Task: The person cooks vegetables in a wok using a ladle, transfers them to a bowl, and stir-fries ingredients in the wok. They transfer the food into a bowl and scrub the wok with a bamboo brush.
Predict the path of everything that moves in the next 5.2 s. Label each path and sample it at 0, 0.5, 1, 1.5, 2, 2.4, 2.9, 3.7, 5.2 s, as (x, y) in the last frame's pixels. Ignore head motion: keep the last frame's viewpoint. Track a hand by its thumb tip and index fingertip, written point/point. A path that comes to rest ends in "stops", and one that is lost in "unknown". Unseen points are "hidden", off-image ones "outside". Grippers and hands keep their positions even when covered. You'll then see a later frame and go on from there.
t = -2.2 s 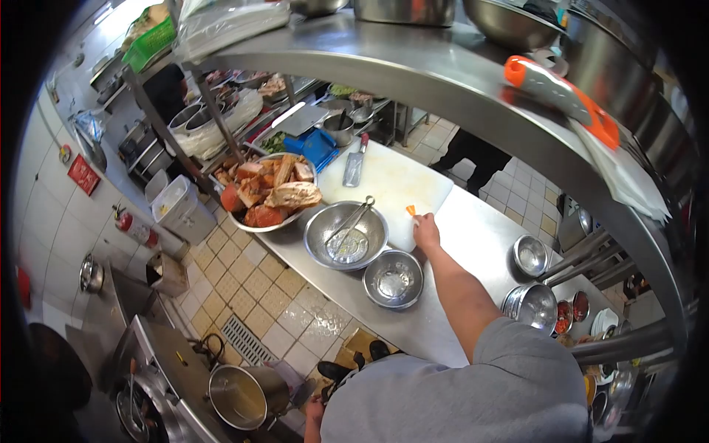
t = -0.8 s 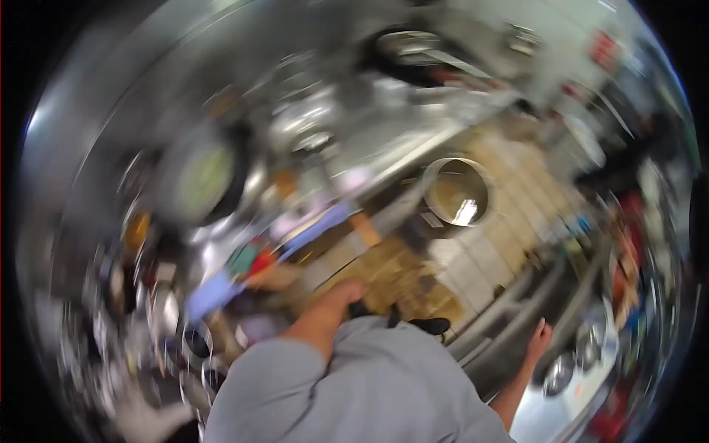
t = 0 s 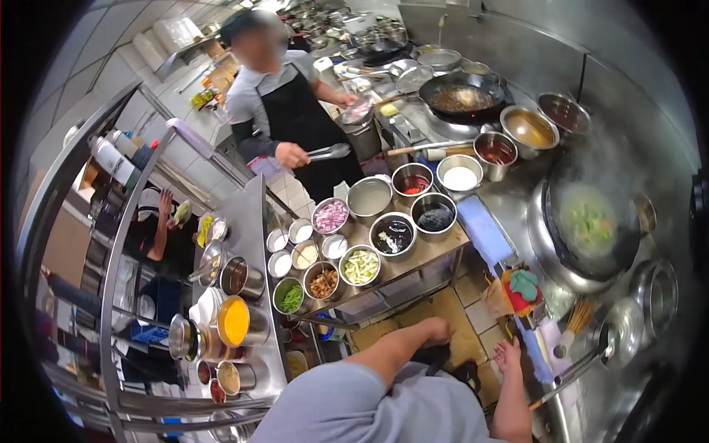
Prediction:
long steel ladle with wooden handle: (574, 374) (574, 374) (574, 374) (611, 350) (593, 276) (612, 298) (587, 284) (596, 298) (665, 338)
green cloth: (524, 285) (524, 285) (525, 284) (523, 292) (489, 303) (451, 299) (435, 306) (430, 301) (428, 294)
left hand: (443, 337)/(443, 335) (373, 390)/(371, 389) (524, 285)/(533, 268) (521, 299)/(536, 277) (505, 302)/(502, 302) (458, 302)/(460, 286) (436, 312)/(430, 303) (432, 306)/(432, 290) (433, 305)/(429, 294)
right hand: (502, 338)/(505, 335) (480, 347)/(479, 345) (533, 411)/(538, 410) (571, 402)/(579, 391) (578, 331)/(588, 318) (588, 345)/(601, 335) (566, 335)/(581, 324) (571, 336)/(587, 327) (642, 356)/(652, 357)

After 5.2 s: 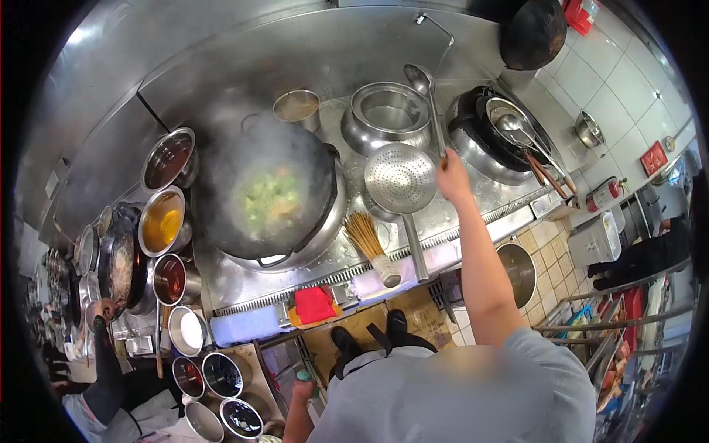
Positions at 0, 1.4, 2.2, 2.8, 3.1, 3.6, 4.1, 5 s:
long steel ladle with wooden handle: (434, 120) (209, 343) (184, 358) (183, 351) (183, 343) (222, 289) (359, 239) (449, 269)
green cloth: (305, 379) (325, 378) (329, 392) (324, 398) (324, 397) (296, 385) (265, 284) (262, 272)
left hand: (316, 383)/(305, 382) (339, 383)/(334, 383) (340, 396)/(339, 397) (336, 400)/(337, 402) (335, 398)/(336, 400) (302, 383)/(303, 380) (250, 268)/(264, 272) (260, 254)/(266, 254)
right hand: (440, 168)/(448, 150) (257, 345)/(241, 349) (212, 369)/(210, 353) (216, 370)/(213, 346) (219, 361)/(215, 340) (298, 338)/(281, 307) (384, 317)/(386, 291) (427, 346)/(436, 319)

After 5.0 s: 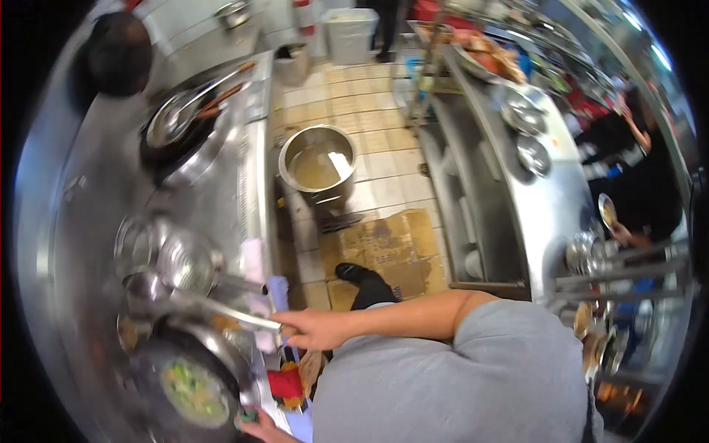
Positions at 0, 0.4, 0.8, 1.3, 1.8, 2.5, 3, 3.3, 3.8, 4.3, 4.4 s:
long steel ladle with wooden handle: (216, 308) (198, 325) (202, 368) (156, 320) (132, 317) (153, 367) outside outside (190, 431) (174, 403) (176, 397)
green cloth: (247, 416) (254, 425) (242, 399) (174, 383) (205, 414) (232, 414) (274, 383) (276, 388) (278, 397) stops
black wok with loop handles: (188, 388) (194, 397) (181, 356) (145, 319) (145, 355) (182, 404) (187, 421) (187, 421) (187, 411) (190, 414) (192, 414)
left hand: (234, 412)/(235, 406) (247, 419)/(250, 419) (236, 393)/(240, 394) (176, 372)/(177, 377) (204, 403)/(202, 406) (222, 410)/(226, 405) (282, 387)/(264, 390) (254, 401)/(242, 405) (232, 401)/(231, 399) (228, 408)/(226, 405) (229, 409)/(225, 405)
right hand: (292, 344)/(272, 323) (278, 333)/(256, 318) (259, 348)/(241, 341) (221, 332)/(206, 319) (184, 318)/(172, 312) (227, 355)/(206, 343) outside outside (227, 428)/(216, 417) (215, 395)/(207, 386) (221, 391)/(212, 382)

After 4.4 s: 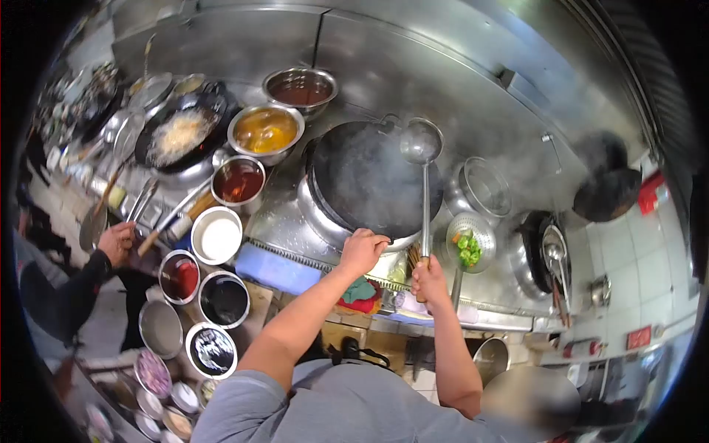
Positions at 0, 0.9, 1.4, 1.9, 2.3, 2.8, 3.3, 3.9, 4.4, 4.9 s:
long steel ladle with wooden handle: (425, 202) (210, 356) (200, 362) (320, 277) (410, 229) (275, 269) (263, 278) (268, 274) (405, 235) (420, 222)
left hand: (385, 245)/(386, 241) (318, 411)/(320, 411) (301, 414)/(305, 415) (299, 376)/(297, 377) (265, 294)/(249, 292) (227, 260)/(202, 261) (228, 259)/(201, 259) (206, 269)/(191, 267) (354, 262)/(354, 252) (384, 244)/(382, 242)
right hand: (420, 263)/(424, 253) (269, 371)/(256, 357) (240, 360)/(234, 363) (405, 323)/(376, 317) (421, 308)/(426, 287) (337, 319)/(331, 292) (312, 320)/(305, 295) (333, 297)/(310, 302) (420, 299)/(423, 278) (425, 277)/(428, 258)

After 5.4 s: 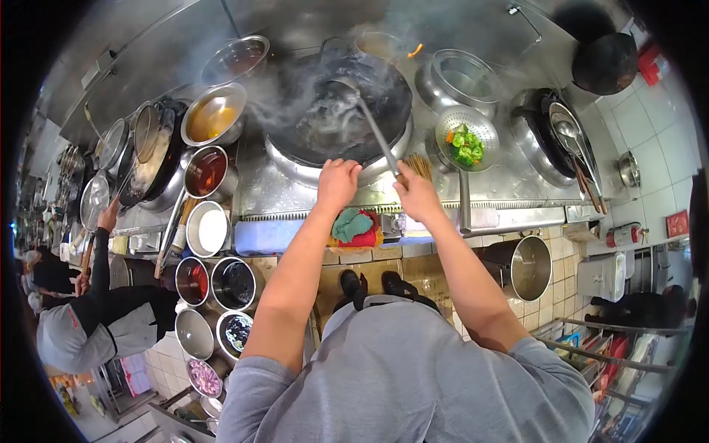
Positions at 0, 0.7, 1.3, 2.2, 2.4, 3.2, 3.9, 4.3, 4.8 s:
long steel ladle with wooden handle: (374, 131) (384, 126) (363, 148) (362, 154) (379, 160) hidden hidden (381, 165) (381, 165)
small steel bowl: outside outside outside outside outside outside (516, 411) (517, 219) (525, 182)
left hand: (360, 168)/(358, 169) (375, 189)/(372, 181) (324, 338)/(324, 337) (401, 269)/(397, 257) (399, 263)/(397, 244) (458, 203)/(469, 219) (472, 221)/(473, 232) (462, 216)/(467, 230) (464, 221)/(472, 235)
right hand: (402, 183)/(402, 160) (413, 190)/(416, 165) (410, 197)/(407, 176) (412, 208)/(405, 186) (443, 225)/(437, 206) outside (508, 425)/(504, 429) (527, 231)/(526, 236) (531, 198)/(531, 203)

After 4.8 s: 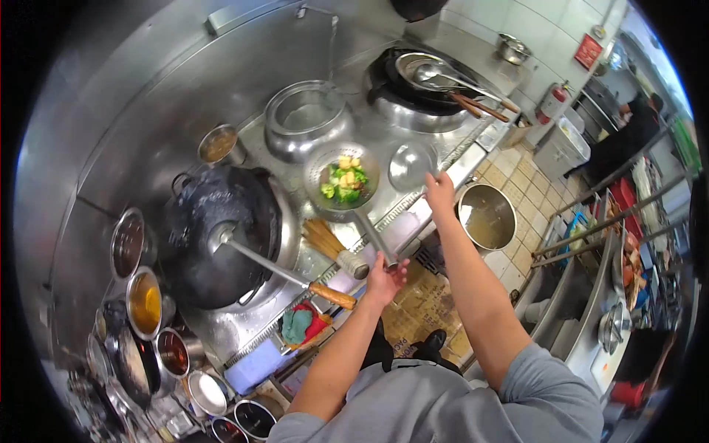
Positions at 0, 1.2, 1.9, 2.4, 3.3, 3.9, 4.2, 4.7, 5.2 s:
long steel ladle with wooden handle: (275, 268) (275, 268) (263, 218) (402, 96) (410, 143) (354, 166) (242, 238) (160, 319) (181, 258)
green cloth: (297, 326) (297, 326) (297, 326) (297, 326) (297, 326) (297, 326) (306, 318) (277, 374) (245, 336)
perforated steel strainer with handle: (341, 177) (339, 174) (339, 174) (213, 187) (296, 153) (333, 178) stops
left hand: (380, 253)/(398, 258) (377, 266)/(385, 258) (381, 232)/(384, 239) (289, 298)/(285, 293) (357, 249)/(351, 245) (387, 272)/(379, 272) (315, 329)/(288, 313) (279, 365)/(282, 357) (226, 328)/(247, 325)
right hand: (428, 177)/(432, 182) (389, 280)/(381, 275) (341, 254)/(322, 248) (471, 175)/(453, 157) (469, 194)/(454, 177) (441, 240)/(421, 212) (340, 294)/(316, 264) (169, 344)/(172, 343) (228, 319)/(212, 287)

